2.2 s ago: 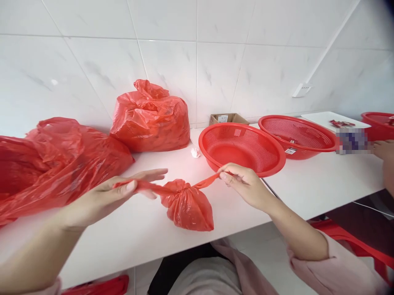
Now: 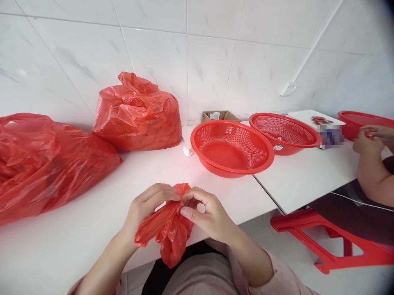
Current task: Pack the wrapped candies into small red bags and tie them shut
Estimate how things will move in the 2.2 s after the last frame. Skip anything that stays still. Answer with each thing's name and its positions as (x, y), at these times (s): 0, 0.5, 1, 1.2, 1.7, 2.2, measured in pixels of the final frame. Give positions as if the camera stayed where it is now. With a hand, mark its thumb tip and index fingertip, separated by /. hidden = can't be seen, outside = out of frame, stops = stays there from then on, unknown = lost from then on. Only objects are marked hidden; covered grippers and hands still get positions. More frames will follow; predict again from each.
left hand: (175, 206)/(178, 203) (158, 199)/(168, 197) (178, 218)/(175, 185) (175, 204)/(179, 202) (173, 196)/(173, 205) (173, 195)/(175, 202)
right hand: (182, 210)/(179, 207) (187, 216)/(182, 220) (188, 211)/(186, 213) (183, 216)/(184, 194) (187, 208)/(180, 202) (188, 212)/(181, 209)

